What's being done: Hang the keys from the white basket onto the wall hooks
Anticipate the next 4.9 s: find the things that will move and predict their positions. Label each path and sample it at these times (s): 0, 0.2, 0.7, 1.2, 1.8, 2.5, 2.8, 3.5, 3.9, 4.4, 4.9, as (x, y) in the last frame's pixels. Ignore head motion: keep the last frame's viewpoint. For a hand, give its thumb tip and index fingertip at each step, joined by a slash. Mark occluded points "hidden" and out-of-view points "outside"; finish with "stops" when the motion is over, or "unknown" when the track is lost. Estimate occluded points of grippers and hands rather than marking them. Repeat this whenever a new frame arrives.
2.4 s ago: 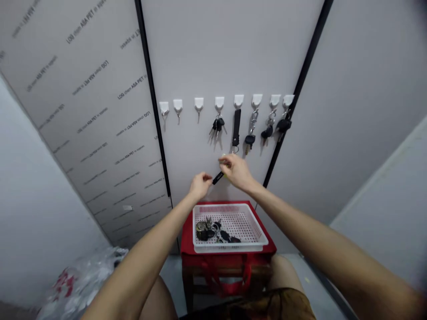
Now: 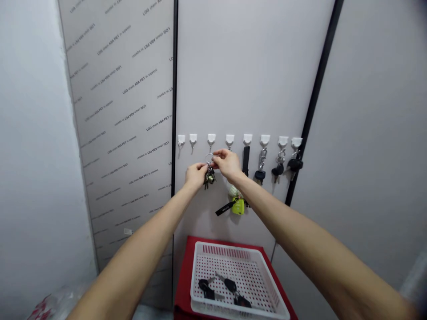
key bunch with round brass charm: (209, 175) (208, 164) (210, 166) (208, 169) stops
small black-headed key set: (207, 289) (207, 289) (207, 289) (207, 288) (206, 254) (193, 151) (193, 153) (192, 156) stops
pair of large black-headed keys: (236, 292) (236, 292) (236, 292) (236, 292) (236, 292) (236, 292) (236, 292) (236, 292) (231, 286) (223, 283) (220, 276)
left hand: (207, 166)/(209, 167) (205, 155)/(207, 156) (205, 163)/(204, 161) (202, 265)/(207, 261) (209, 262)/(212, 246) (191, 150)/(193, 148) (192, 151)/(193, 150) (221, 258)/(225, 253) (227, 289)/(233, 289) (217, 282)/(225, 284) (217, 286)/(228, 281)
right hand: (213, 159)/(213, 155) (213, 148)/(211, 145) (218, 156)/(214, 149) (212, 282)/(207, 284) (210, 250)/(208, 252) (196, 149)/(191, 144) (195, 151)/(189, 150) (233, 277)/(229, 276) (236, 301)/(234, 301) (235, 294)/(230, 306) (230, 283)/(227, 292)

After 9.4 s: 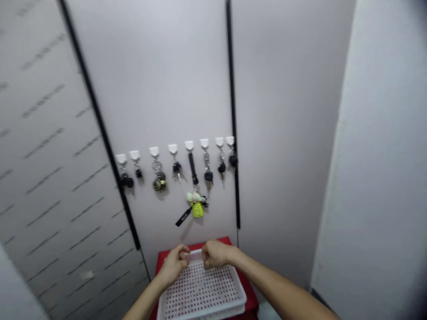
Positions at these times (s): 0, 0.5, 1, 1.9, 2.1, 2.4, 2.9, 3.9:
small black-headed key set: (139, 173) (139, 173) (139, 173) (130, 158) (157, 218) (192, 269) (192, 286) (192, 286)
pair of large black-headed keys: (127, 181) (127, 181) (123, 182) (110, 155) (128, 189) (177, 274) (175, 286) (175, 286)
fanned bunch of black and silver keys: (177, 169) (177, 169) (177, 169) (177, 169) (177, 169) (177, 169) (177, 168) (177, 157)
left hand: (185, 263)/(190, 253) (145, 184)/(123, 157) (122, 189)/(115, 177) (101, 157)/(110, 150) (123, 197)/(134, 187) (172, 283)/(181, 272) (160, 181)/(149, 173) (159, 167)/(164, 164)
right hand: (207, 264)/(203, 264) (152, 183)/(170, 148) (144, 189)/(145, 181) (127, 164)/(131, 165) (158, 219)/(160, 222) (196, 267)/(195, 272) (169, 172)/(175, 162) (176, 156)/(178, 160)

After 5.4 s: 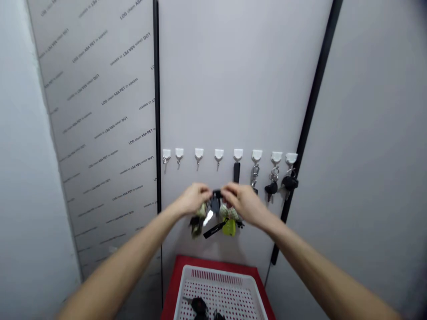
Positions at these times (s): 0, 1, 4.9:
keychain with green fob, bow and black strap: (230, 220) (234, 219) (220, 275)
left hand: (211, 195)/(210, 203) (242, 188)/(237, 183) (246, 286)/(239, 288)
right hand: (222, 193)/(220, 201) (254, 179)/(255, 181) (250, 290)/(250, 300)

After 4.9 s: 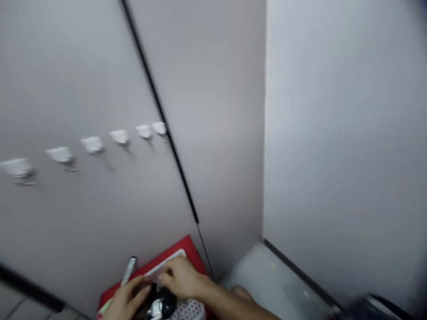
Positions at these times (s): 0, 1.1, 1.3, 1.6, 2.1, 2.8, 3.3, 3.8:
keychain with green fob, bow and black strap: (117, 295) outside outside (100, 316) (97, 303) (127, 260) (144, 286) (142, 284)
left hand: (147, 280)/(148, 283) (95, 239)/(102, 266) (99, 292)/(101, 296) (90, 311)/(102, 302) (92, 306)/(98, 289) (111, 307)/(121, 300) (119, 280)/(130, 278) (127, 228)/(134, 216)
right hand: (159, 275)/(164, 282) (105, 231)/(121, 252) (131, 280)/(142, 284) (116, 310)/(114, 299) (110, 309)/(108, 301) (125, 262)/(133, 252) (155, 284)/(152, 280) (137, 238)/(139, 240)

